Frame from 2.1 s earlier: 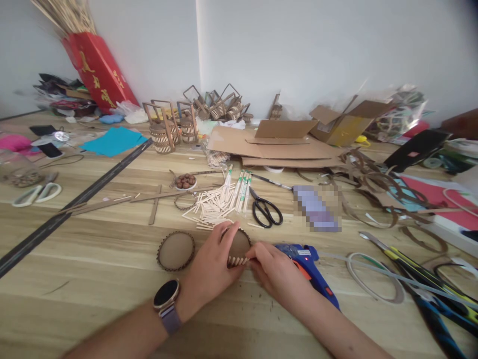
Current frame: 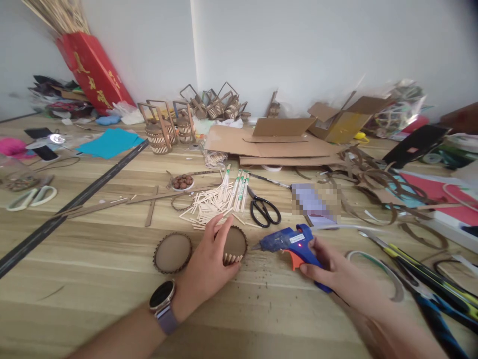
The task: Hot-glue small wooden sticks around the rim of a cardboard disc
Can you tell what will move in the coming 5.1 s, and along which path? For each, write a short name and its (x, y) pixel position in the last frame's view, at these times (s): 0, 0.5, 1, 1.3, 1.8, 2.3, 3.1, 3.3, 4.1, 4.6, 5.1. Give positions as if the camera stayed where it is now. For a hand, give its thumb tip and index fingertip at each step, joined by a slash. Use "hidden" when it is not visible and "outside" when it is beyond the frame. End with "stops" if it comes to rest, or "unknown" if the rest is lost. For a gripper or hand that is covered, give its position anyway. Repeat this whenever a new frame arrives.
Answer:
blue hot glue gun: (299, 245) (303, 258) (290, 270) (288, 272) (288, 271) (288, 272) (288, 271) (287, 271) (288, 271) (288, 271) (292, 272)
right hand: (300, 265)/(296, 252) (284, 270)/(282, 269) (273, 278)/(269, 272) (273, 279)/(271, 272) (272, 279)/(271, 270) (273, 277)/(268, 270) (272, 277)/(269, 270) (272, 277)/(268, 272) (273, 276)/(270, 268) (273, 275)/(268, 271) (274, 279)/(271, 269)

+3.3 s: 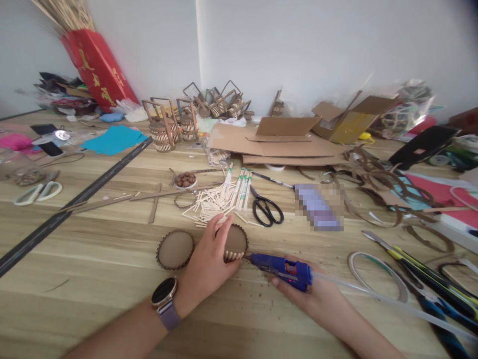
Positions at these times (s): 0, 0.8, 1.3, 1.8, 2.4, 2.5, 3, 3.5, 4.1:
blue hot glue gun: (289, 270) (290, 270) (289, 271) (295, 272) (295, 272) (295, 272) (293, 272) (291, 284) (292, 284)
left hand: (231, 254)/(234, 216) (231, 254)/(235, 215) (231, 254)/(235, 215) (232, 253)/(230, 213) (235, 252)/(228, 212) stops
right hand: (274, 276)/(270, 271) (274, 275)/(271, 267) (274, 274)/(270, 270) (276, 278)/(273, 268) (275, 277)/(274, 270) (275, 276)/(274, 269) (274, 276)/(275, 274) (281, 280)/(283, 283) (281, 281)/(284, 285)

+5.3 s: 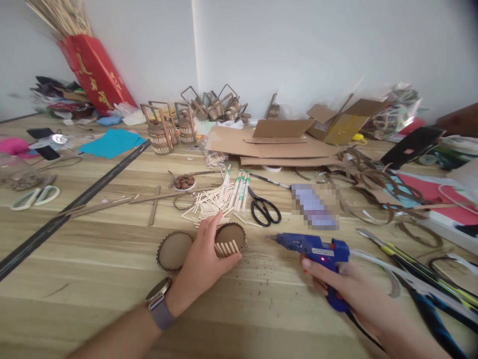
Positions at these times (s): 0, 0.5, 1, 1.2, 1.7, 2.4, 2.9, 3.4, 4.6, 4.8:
blue hot glue gun: (323, 254) (311, 264) (309, 259) stops
small wooden stick: hidden hidden (245, 217) (246, 219) (246, 258) stops
left hand: (234, 250)/(224, 212) (234, 256)/(230, 216) (232, 261)/(232, 219) (232, 261)/(231, 219) (234, 260)/(233, 220) stops
right hand: (299, 257)/(311, 277) (307, 246)/(318, 257) (253, 224)/(245, 219) (254, 222)/(247, 221) (252, 260)/(249, 264) (251, 257)/(248, 265) (251, 256)/(248, 264) (250, 256)/(248, 264) (246, 255)/(242, 256) (246, 251)/(247, 262)

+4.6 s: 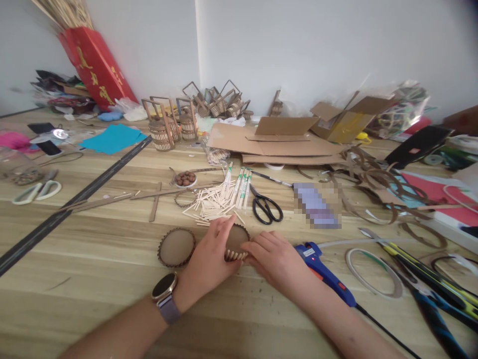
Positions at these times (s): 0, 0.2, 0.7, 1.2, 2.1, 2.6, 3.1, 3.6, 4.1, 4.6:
blue hot glue gun: (311, 257) (311, 257) (311, 257) (310, 259) (305, 241) (298, 249) (293, 265) (288, 268) stops
right hand: (247, 253)/(243, 253) (248, 249)/(249, 259) (246, 250)/(244, 253) (318, 265)/(320, 266) (299, 253)/(292, 251) (279, 259)/(276, 257) (278, 273)/(276, 268) (276, 272)/(281, 279) stops

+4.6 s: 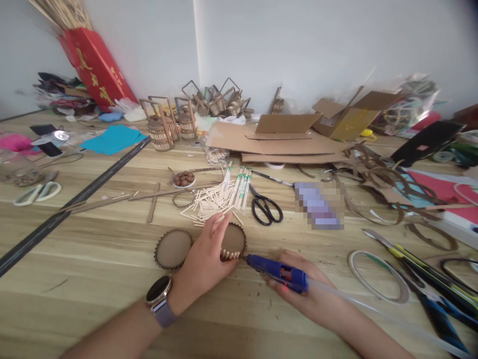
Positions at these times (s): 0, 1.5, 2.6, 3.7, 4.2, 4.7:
blue hot glue gun: (285, 273) (302, 243) (298, 245) stops
small wooden stick: hidden hidden (234, 211) (244, 255) stops
right hand: (272, 277)/(278, 283) (298, 242)/(303, 258) (235, 213)/(234, 209) (249, 257)/(244, 263) stops

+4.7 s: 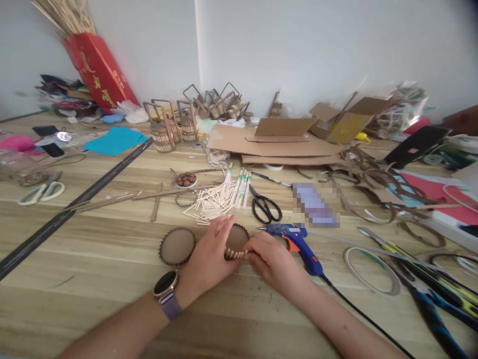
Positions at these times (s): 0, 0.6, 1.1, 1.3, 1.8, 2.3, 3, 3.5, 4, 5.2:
blue hot glue gun: (297, 239) (297, 239) (297, 239) (293, 237) (300, 235) (306, 238) (294, 257) (282, 261) (281, 263) (281, 265)
left hand: (233, 255)/(236, 216) (235, 253)/(238, 216) (229, 253)/(230, 209) (232, 258)/(229, 208) (232, 250)/(232, 208) stops
right hand: (249, 250)/(244, 260) (247, 250)/(244, 259) (262, 238)/(257, 242) (291, 231)/(302, 246) (300, 248)/(307, 251) (293, 248)/(297, 255) (283, 265)/(280, 257) (271, 270)/(275, 277) (269, 270)/(279, 279) (267, 273)/(278, 279)

